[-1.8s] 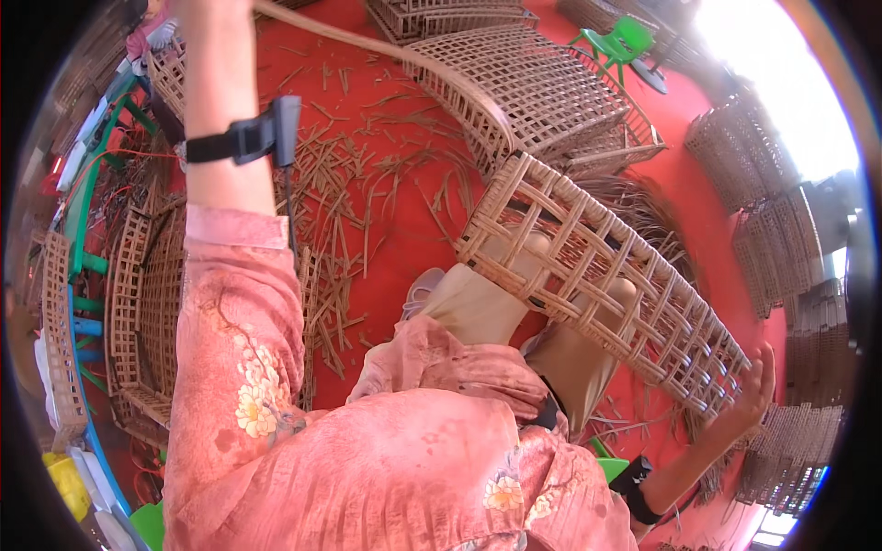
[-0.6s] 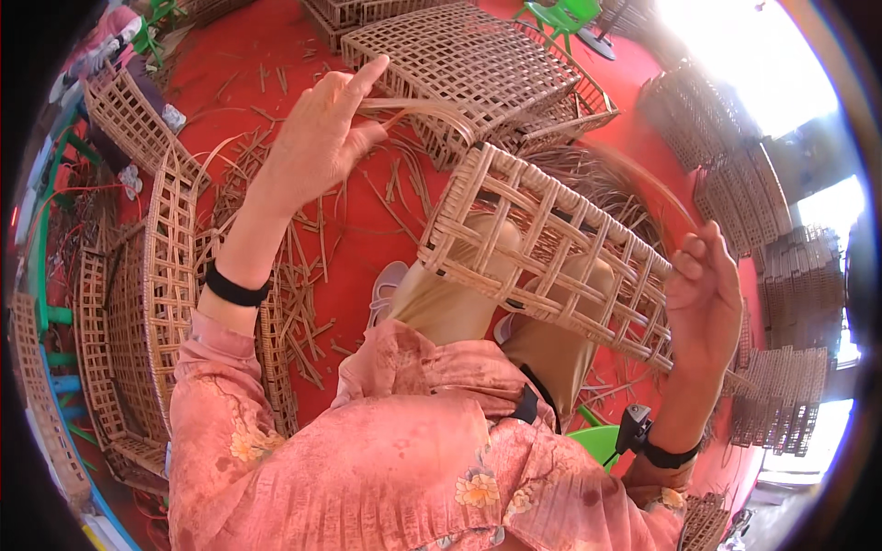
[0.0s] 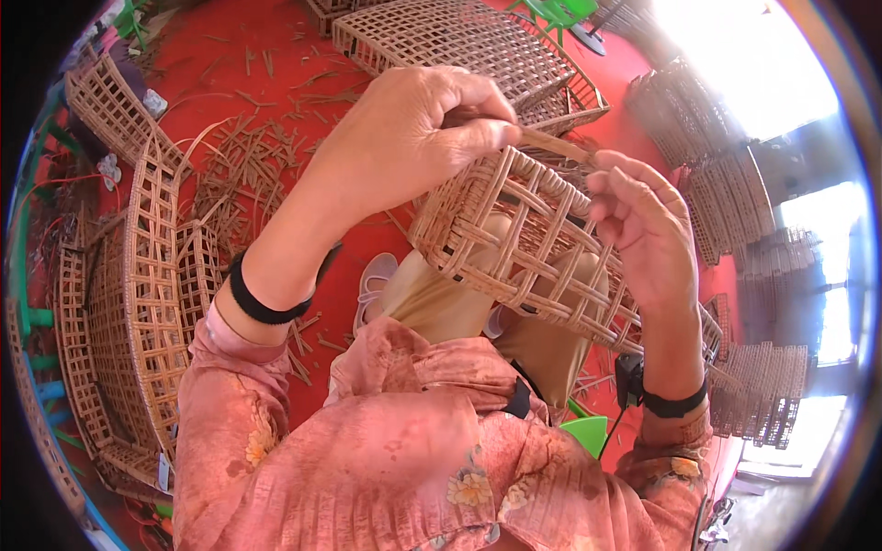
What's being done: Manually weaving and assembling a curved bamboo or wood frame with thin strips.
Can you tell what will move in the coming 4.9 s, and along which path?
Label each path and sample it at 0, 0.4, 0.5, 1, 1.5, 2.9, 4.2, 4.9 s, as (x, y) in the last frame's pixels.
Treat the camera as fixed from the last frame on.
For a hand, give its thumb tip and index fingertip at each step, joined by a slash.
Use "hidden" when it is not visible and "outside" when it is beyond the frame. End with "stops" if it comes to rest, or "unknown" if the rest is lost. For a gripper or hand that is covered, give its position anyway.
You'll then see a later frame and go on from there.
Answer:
woven lattice basket frame: (549, 248) (537, 254) (536, 255) (527, 254) (537, 255) (568, 272) (586, 279) (584, 275)
long thin weaving strip: (551, 143) (513, 166) (512, 166) (505, 162) (512, 180) (377, 134) (444, 148) (416, 123)
left hand: (507, 130)/(505, 126) (494, 135)/(464, 138) (496, 133)/(465, 136) (493, 134)/(461, 142) (500, 156)/(479, 155) (590, 199)/(600, 180) (644, 247)/(645, 228) (645, 256)/(635, 242)
right hand: (618, 175)/(595, 158) (560, 210)/(547, 192) (549, 216)/(538, 196) (543, 231)/(535, 211) (548, 197)/(544, 183) (622, 244)/(613, 252) (673, 256)/(659, 259) (650, 281)/(638, 293)

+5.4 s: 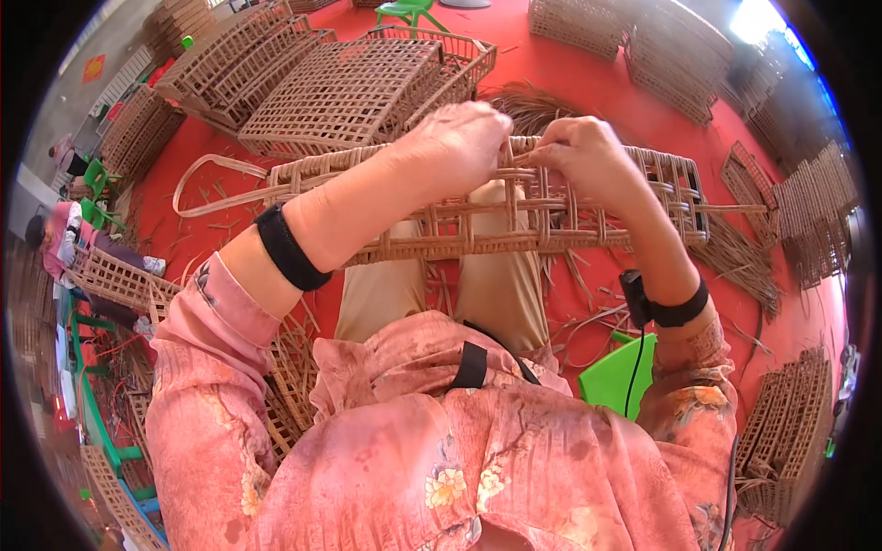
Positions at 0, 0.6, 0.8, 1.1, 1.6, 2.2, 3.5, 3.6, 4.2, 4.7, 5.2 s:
woven lattice basket frame: (496, 207) (506, 206) (509, 207) (520, 205) (528, 199) (523, 200) (542, 197) (544, 196) (546, 195) (556, 193) (569, 197)
long thin weaving strip: (220, 204) (221, 205) (220, 204) (223, 200) (219, 203) (219, 203) (213, 199) (214, 201) (214, 198) (222, 190) (695, 151)
left hand: (496, 149)/(490, 142) (532, 154)/(523, 151) (538, 163)/(529, 159) (543, 135)/(538, 128) (581, 152)/(571, 145) (575, 162)/(571, 154) (628, 148)/(621, 145) (645, 149)/(637, 153) (619, 153)/(620, 146) (632, 160)/(627, 150) (689, 152)/(677, 155)
right hand: (536, 151)/(540, 157) (573, 159)/(568, 172) (563, 162)/(567, 181) (583, 155)/(584, 165) (619, 148)/(617, 162) (604, 161)/(603, 178) (651, 150)/(659, 157) (679, 145)/(687, 154) (647, 160)/(649, 177) (658, 157)/(655, 164) (711, 148)/(702, 156)

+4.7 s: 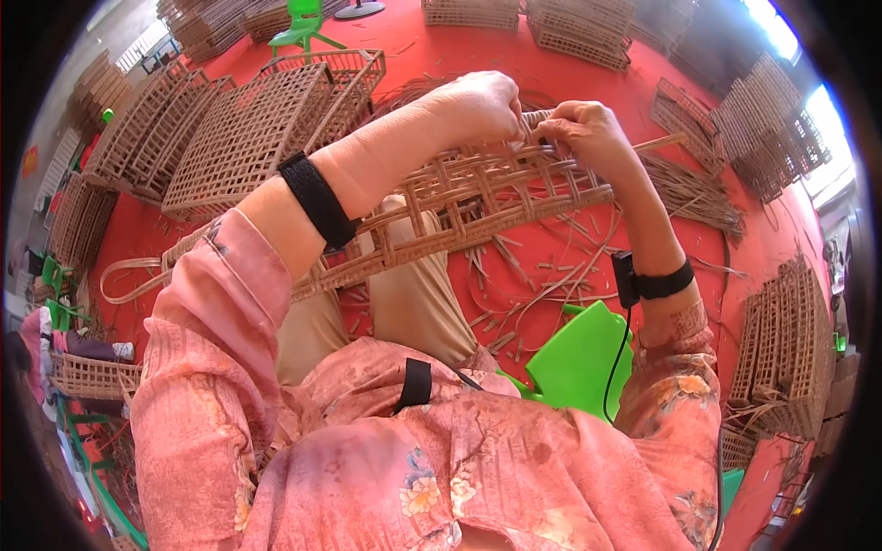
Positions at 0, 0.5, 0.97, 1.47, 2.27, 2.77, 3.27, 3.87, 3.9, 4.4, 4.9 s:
woven lattice basket frame: (438, 196) (453, 196) (451, 197) (343, 204) (329, 236) (322, 242) (299, 249) (275, 277) (277, 276) (278, 283) (290, 258)
long thin weaving strip: (131, 293) (590, 102) (553, 131) (138, 281) (661, 133) (669, 143) (686, 148) (209, 249) (209, 247) (211, 250) (221, 242)
left hand: (513, 136)/(509, 125) (580, 106)/(569, 113) (533, 128)/(528, 130) (565, 163)/(563, 146) (183, 269)/(172, 244) (192, 261)/(192, 237) (194, 259)/(192, 236) (205, 259)/(199, 235) (205, 259)/(200, 235) (207, 264)/(201, 240) (204, 255)/(204, 237)
right hand: (547, 122)/(548, 130) (609, 94)/(603, 106) (565, 129)/(573, 151) (580, 118)/(583, 125) (690, 121)/(687, 120) (692, 150)/(693, 155) (725, 144)/(726, 145) (213, 254)/(221, 234) (214, 257)/(222, 238) (220, 255)/(227, 241) (223, 229)/(237, 228)

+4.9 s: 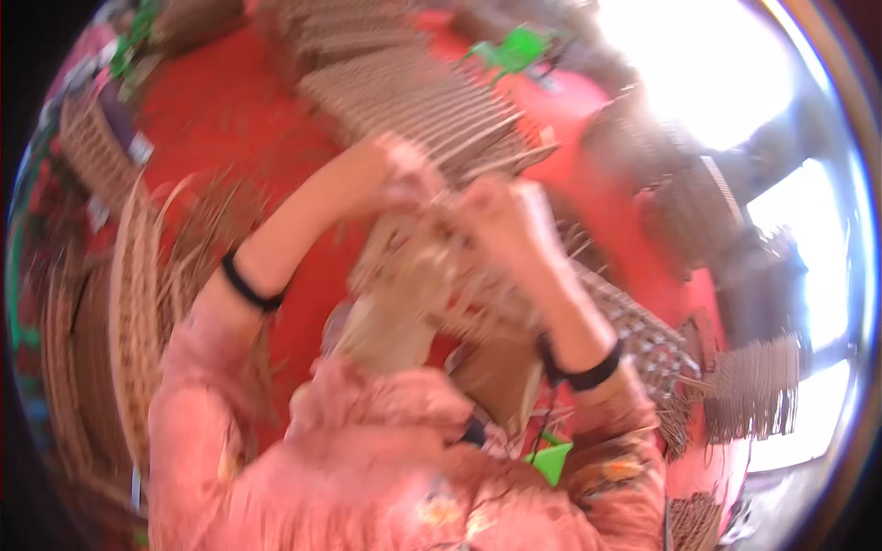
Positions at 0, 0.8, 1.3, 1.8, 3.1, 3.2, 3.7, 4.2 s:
woven lattice basket frame: (507, 289) (508, 294) (506, 300) (513, 303) (526, 307) (526, 306) (531, 314) (530, 303)
long thin weaving strip: (456, 215) (479, 223) (492, 222) (534, 250) (566, 264) (571, 270) (581, 273) (584, 272)
left hand: (422, 202)/(434, 187) (459, 229)/(469, 210) (475, 230)/(490, 211) (508, 250)/(521, 232) (540, 256)/(540, 238) (554, 266)/(553, 247) (564, 282)/(569, 263) (569, 278)/(568, 261)
right hand: (465, 206)/(465, 214) (499, 252)/(503, 218) (506, 238)/(506, 222) (548, 279)/(549, 245) (585, 289)/(584, 262) (585, 294)/(586, 266) (583, 294)/(587, 271) (587, 286)/(585, 265)

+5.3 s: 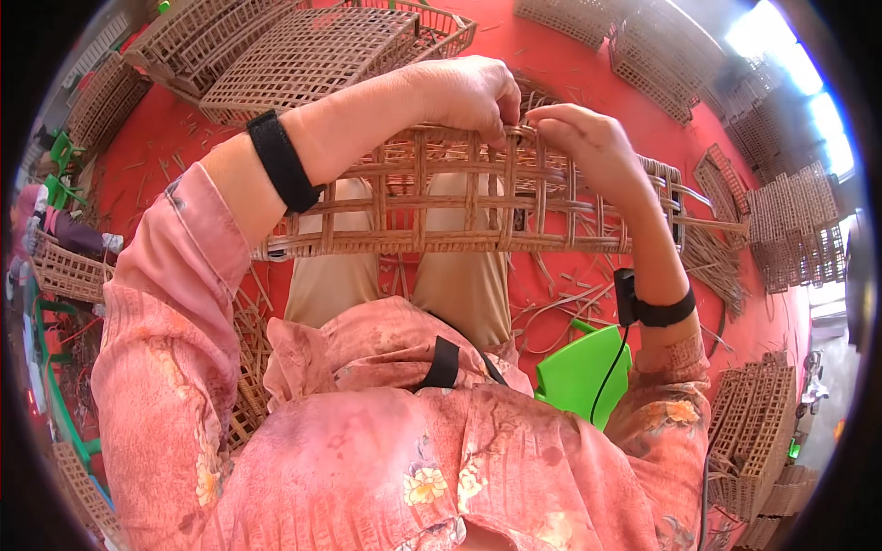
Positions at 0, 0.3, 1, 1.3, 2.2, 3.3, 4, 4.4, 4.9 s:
woven lattice basket frame: (469, 193) (481, 192) (503, 201) (504, 202) (502, 215) (527, 211) (529, 211) (537, 218) (553, 221)
long thin weaving strip: (521, 131) (562, 140) (682, 186) (678, 191) (663, 187) (685, 203) (683, 202) (683, 199) (692, 206)
left hand: (493, 143)/(502, 125) (509, 143)/(508, 124) (539, 151)/(538, 135) (537, 153)/(534, 138) (569, 165)/(565, 147) (600, 182)/(599, 162) (618, 188)/(612, 167) (645, 195)/(637, 176) (635, 189)/(631, 177)
right hand: (544, 134)/(538, 116) (610, 155)/(607, 131) (705, 177)/(692, 177) (724, 171)/(718, 158) (709, 172)/(706, 164) (710, 171)/(678, 160) (710, 177)/(681, 162) (708, 177)/(678, 162) (730, 195)/(713, 175)

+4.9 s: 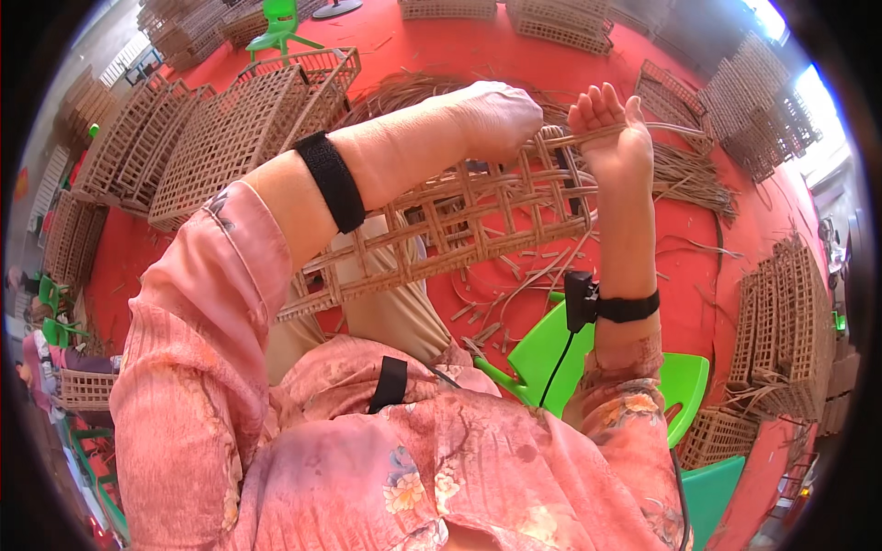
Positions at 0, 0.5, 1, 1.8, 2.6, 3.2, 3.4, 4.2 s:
woven lattice basket frame: (434, 220) (436, 227) (420, 221) (286, 250) (263, 243) (358, 216) (359, 213) (467, 123)
long thin weaving strip: (586, 135) (571, 123) (572, 132) hidden hidden hidden hidden hidden
left hand: (506, 150)/(501, 139) (512, 150)/(509, 140) (487, 130)/(476, 118) (157, 264)/(165, 249) (158, 239)/(182, 230) (234, 268)/(243, 257) (233, 273)/(240, 262) (248, 149)/(266, 145)
right hand: (633, 102)/(600, 90) (617, 48)/(608, 54) (608, 87)/(591, 88) (527, 123)/(519, 108) (374, 140)/(382, 142) (321, 162)/(347, 157) (319, 159)/(346, 153) (690, 129)/(681, 127)

